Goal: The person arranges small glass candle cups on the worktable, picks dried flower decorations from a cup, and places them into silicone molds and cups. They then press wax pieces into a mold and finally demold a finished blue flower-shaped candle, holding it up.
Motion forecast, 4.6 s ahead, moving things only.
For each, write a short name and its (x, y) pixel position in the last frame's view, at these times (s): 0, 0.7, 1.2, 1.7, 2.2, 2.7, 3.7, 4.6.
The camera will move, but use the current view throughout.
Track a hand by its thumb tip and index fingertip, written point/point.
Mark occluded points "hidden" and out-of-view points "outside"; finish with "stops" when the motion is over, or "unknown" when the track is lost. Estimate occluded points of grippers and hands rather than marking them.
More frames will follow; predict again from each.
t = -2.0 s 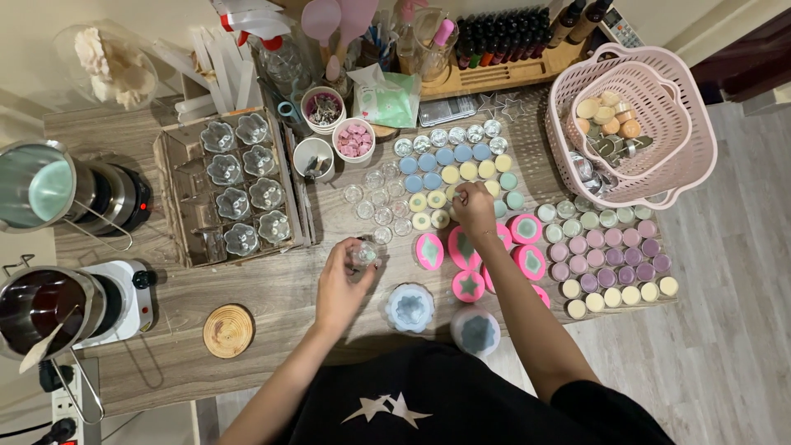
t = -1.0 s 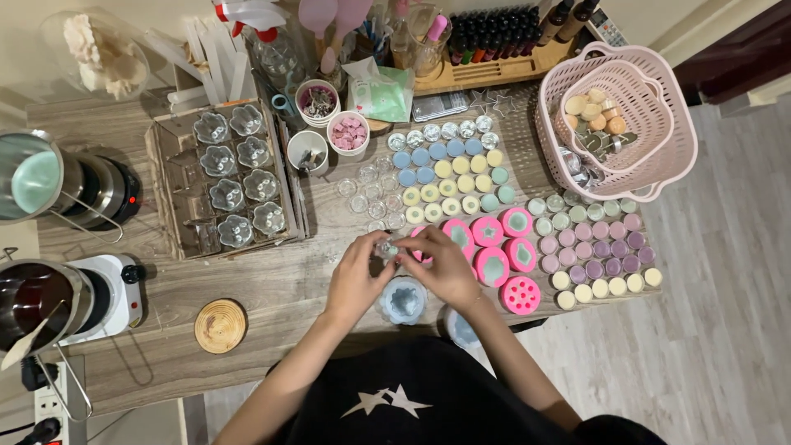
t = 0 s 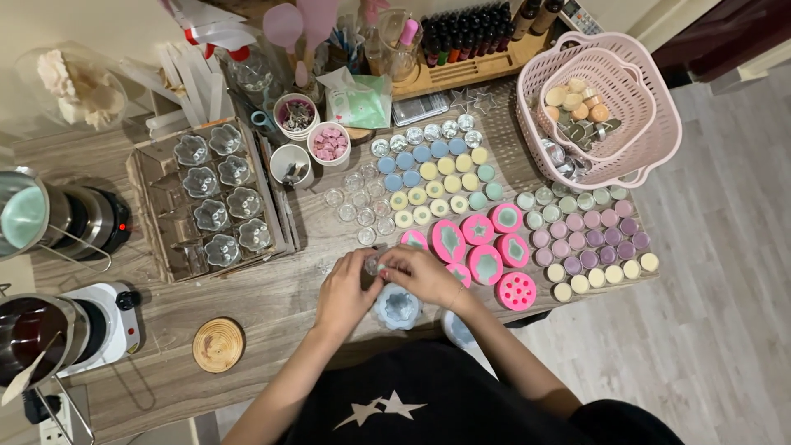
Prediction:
small clear candle cup: (373, 265) (369, 263) (368, 264) (365, 264) (363, 265) (362, 265) (348, 277) (343, 292)
round white silicone mold with blue wax flower: (459, 328) (459, 328) (459, 328) (459, 328) (459, 328) (459, 328) (459, 328) (474, 333)
left hand: (380, 278)/(372, 254) (375, 276)/(363, 250) (373, 274)/(360, 250) (371, 275)/(356, 251) (368, 274)/(354, 250) (370, 275)/(355, 252) (349, 292)/(329, 276) (343, 318)/(316, 300)
right hand: (385, 274)/(383, 264) (460, 186)/(463, 178) (455, 185)/(456, 177) (456, 184)/(460, 177) (453, 187)/(456, 178) (453, 188)/(457, 176) (469, 285)/(459, 284) (463, 362)/(493, 321)

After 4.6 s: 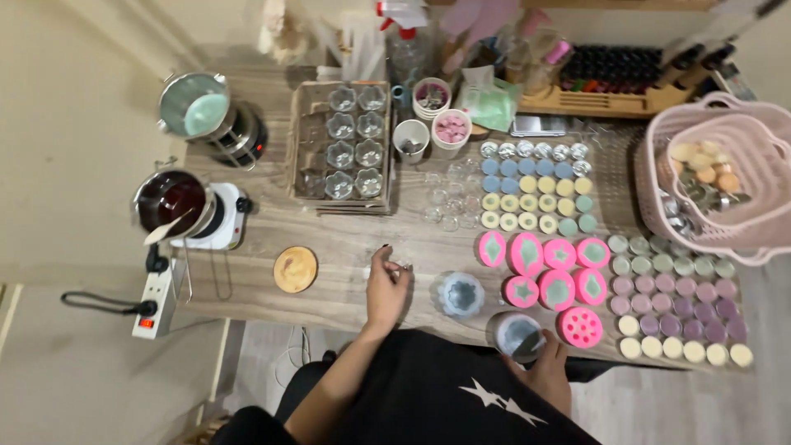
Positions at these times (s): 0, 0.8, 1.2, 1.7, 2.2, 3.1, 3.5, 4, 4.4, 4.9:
long metal spoon with white-wrapped handle: (167, 227) (167, 227) (155, 224) (153, 225) (123, 217) (117, 207) (102, 211) (97, 221) (112, 237) (108, 215)
round white silicone mold with blue wax flower: (519, 336) (517, 326) (525, 317) (530, 320) (528, 319) (515, 324) (512, 325) (514, 319) (513, 343) (513, 343)
left hand: (407, 272)/(389, 249) (219, 247)/(216, 247) (140, 227)/(138, 255) (141, 225)/(145, 246) (108, 228)/(95, 233) (113, 206)/(102, 211) (97, 211)/(88, 216) (94, 223)/(83, 231) (110, 238)/(99, 252) (75, 233)/(87, 245)
right hand: (502, 355)/(544, 328) (482, 331)/(539, 313) (490, 327)/(546, 303) (497, 328)/(552, 314) (496, 328)/(552, 311) (487, 331)/(540, 313) (484, 332)/(538, 316) (484, 332)/(547, 306) (464, 294)/(495, 260) (449, 286)/(474, 255)

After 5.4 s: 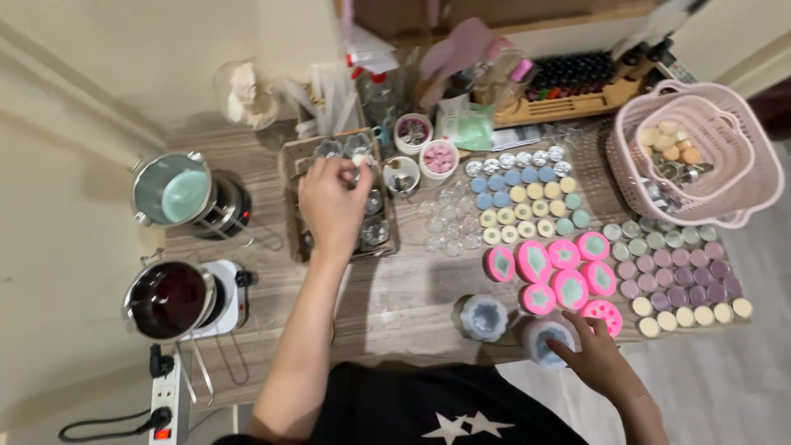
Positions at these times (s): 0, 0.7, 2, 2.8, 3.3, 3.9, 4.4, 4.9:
long metal spoon with white-wrapped handle: (357, 166) hidden (413, 192) stops
round white silicone mold with blue wax flower: (550, 341) (550, 341) (558, 276) (511, 257) (518, 262) (501, 260) (513, 274) (515, 270)
left hand: (359, 162)/(349, 169) (438, 168)/(421, 148) (597, 288)/(579, 257) (523, 277)/(514, 244) (537, 273)/(517, 240) (523, 260)/(506, 250) (530, 264)/(515, 252) (534, 270)/(513, 256)
right hand: (550, 346)/(565, 312) (587, 365)/(602, 331) (603, 325)/(656, 249) (564, 281)/(547, 252) (561, 283)/(545, 249) (556, 282)/(533, 260) (561, 298)/(541, 259) (566, 290)/(533, 272)

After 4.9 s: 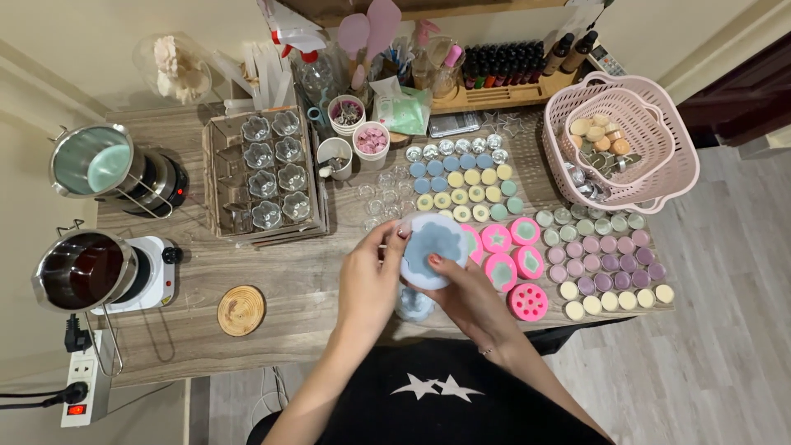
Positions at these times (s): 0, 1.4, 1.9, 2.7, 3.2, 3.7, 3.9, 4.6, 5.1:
round white silicone mold with blue wax flower: (433, 251) (431, 254) (426, 260) (421, 284) (397, 286) (256, 296) (157, 296) (34, 290) (44, 281)
left hand: (404, 236)/(396, 226) (398, 236)/(397, 235) (388, 240)/(389, 235) (398, 247)/(392, 246) (370, 250)/(365, 251) (217, 268)/(230, 280) (110, 272)/(133, 283) outside/(15, 280) (2, 260)/(27, 271)
right hand: (432, 255)/(415, 242) (434, 259)/(428, 238) (429, 275)/(443, 214) (433, 262)/(427, 241) (412, 259)/(406, 248) (262, 267)/(257, 261) (159, 266)/(156, 260) (31, 269)/(26, 262) (41, 260)/(38, 255)

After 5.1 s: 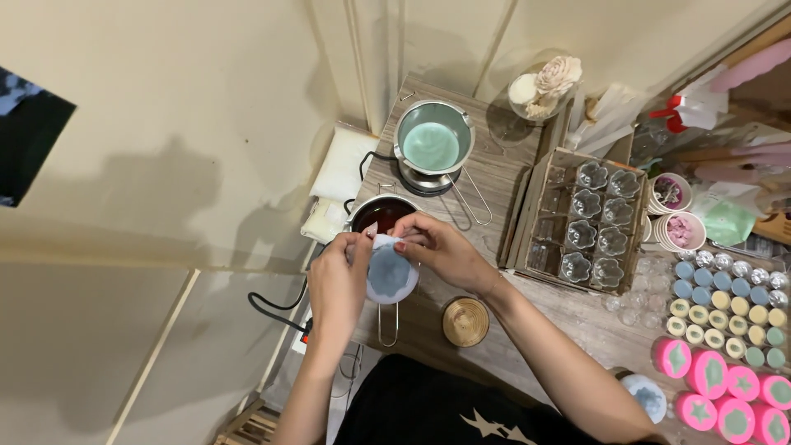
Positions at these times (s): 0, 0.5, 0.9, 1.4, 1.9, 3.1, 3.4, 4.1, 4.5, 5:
round white silicone mold with blue wax flower: (388, 269) (376, 261) (358, 262) (365, 261) (386, 257) (384, 259) (372, 261) (366, 268) (357, 267) (301, 284)
left hand: (369, 233)/(363, 243) (352, 232)/(347, 242) (330, 236)/(325, 245) (337, 233)/(332, 243) (359, 228)/(355, 233) (357, 234)/(352, 238) (345, 237)/(340, 244) (336, 249)/(333, 249) (324, 251)/(324, 250) (263, 269)/(269, 276)
right hand: (398, 250)/(392, 241) (392, 234)/(390, 227) (394, 234)/(396, 228) (387, 240)/(382, 221) (401, 242)/(396, 226) (398, 243)/(395, 230) (402, 230)/(401, 224) (385, 238)/(383, 238) (382, 226)/(382, 225) (391, 222)/(391, 215)

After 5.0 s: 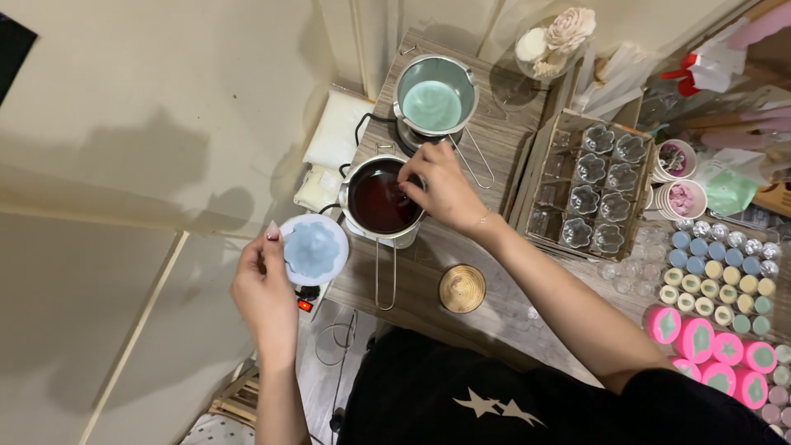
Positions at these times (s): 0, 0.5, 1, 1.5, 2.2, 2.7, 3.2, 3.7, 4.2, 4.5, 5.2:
round white silicone mold with blue wax flower: (311, 250) (415, 237) (571, 300) (684, 374) (717, 397) (699, 397) (696, 363) (688, 362) (708, 379) (709, 398) (687, 402)
left hand: (272, 232)/(278, 241) (377, 227)/(382, 225) (566, 274)/(551, 280) (681, 361)/(652, 348) (704, 380)/(668, 365) (733, 392)/(682, 363) (702, 339)/(658, 328) (686, 339)/(652, 330) (712, 361)/(672, 334) (722, 379)/(685, 360) (701, 368)/(662, 368)
right hand: (404, 188)/(404, 180) (456, 251)/(444, 222) (609, 296)/(590, 267) (693, 384)/(662, 344) (734, 406)/(693, 364) (706, 402)/(681, 358) (723, 379)/(676, 339) (717, 381)/(670, 340) (743, 388)/(689, 344) (757, 401)/(697, 359) (728, 383)/(683, 372)

